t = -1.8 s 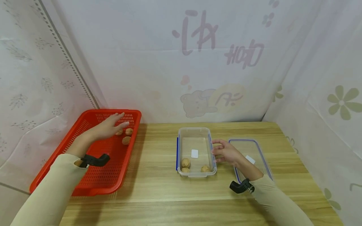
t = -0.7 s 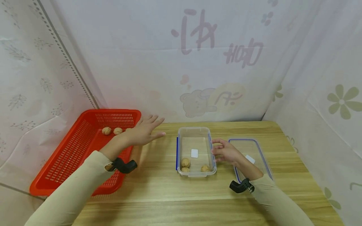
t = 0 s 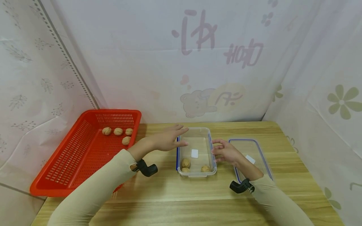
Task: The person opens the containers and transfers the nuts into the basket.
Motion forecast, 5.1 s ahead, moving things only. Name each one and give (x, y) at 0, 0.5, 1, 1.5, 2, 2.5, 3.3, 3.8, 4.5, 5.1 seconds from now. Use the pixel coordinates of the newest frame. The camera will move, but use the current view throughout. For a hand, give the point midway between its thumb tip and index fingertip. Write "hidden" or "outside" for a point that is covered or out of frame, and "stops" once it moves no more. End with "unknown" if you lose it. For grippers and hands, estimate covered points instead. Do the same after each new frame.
walnut: (205, 169) (205, 169) (205, 169) (205, 169) (205, 169) (206, 169) (207, 168) (204, 163) (201, 147) (189, 134)
left hand: (184, 136) (194, 142) (200, 150) (202, 157) (203, 166) (203, 170) (203, 169) (201, 163) (197, 146) (185, 133)

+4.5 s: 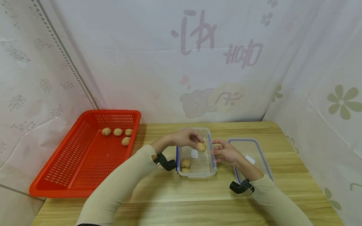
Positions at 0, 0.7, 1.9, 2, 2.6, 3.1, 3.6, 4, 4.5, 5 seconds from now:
walnut: (201, 147) (189, 134) (156, 126) (153, 125) (131, 127) (120, 130) (116, 134) (115, 140) stops
left hand: (197, 147) (184, 133) (151, 125) (148, 125) (125, 127) (114, 129) (111, 134) (110, 139) stops

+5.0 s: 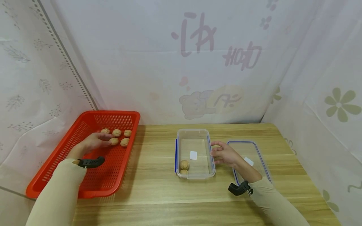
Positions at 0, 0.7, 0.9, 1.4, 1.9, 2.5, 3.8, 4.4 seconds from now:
left hand: (107, 141) (102, 128) (103, 126) (117, 121) (141, 122) (167, 128) (186, 153) (182, 160)

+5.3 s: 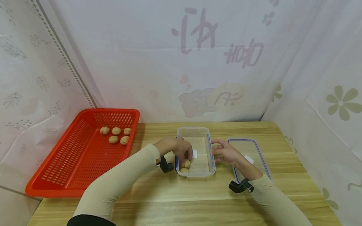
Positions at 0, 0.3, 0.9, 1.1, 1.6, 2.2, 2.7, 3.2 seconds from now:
walnut: (186, 163) (186, 162) (189, 152) (190, 146) (192, 141) (187, 132) (174, 123) (156, 120)
left hand: (182, 165) (182, 164) (186, 154) (186, 148) (189, 143) (183, 133) (170, 125) (150, 121)

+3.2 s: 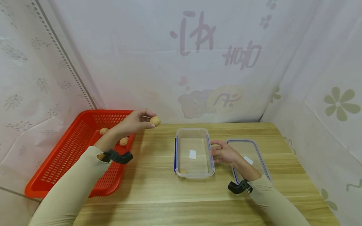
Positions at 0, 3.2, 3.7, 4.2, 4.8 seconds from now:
walnut: (155, 121) (101, 141) stops
left hand: (149, 123) (96, 141) (97, 141) unknown

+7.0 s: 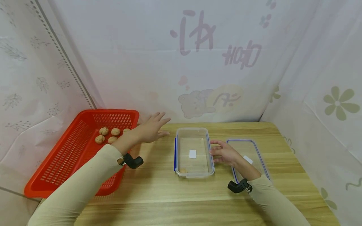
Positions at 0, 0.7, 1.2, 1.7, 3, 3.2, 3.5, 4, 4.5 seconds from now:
walnut: (183, 171) (183, 171) (183, 171) (183, 171) (184, 171) (186, 169) (187, 165) (192, 154) (192, 150)
left hand: (165, 127) (184, 143) (188, 156) (185, 165) (179, 172) (179, 171) (182, 166) (189, 157) (189, 153)

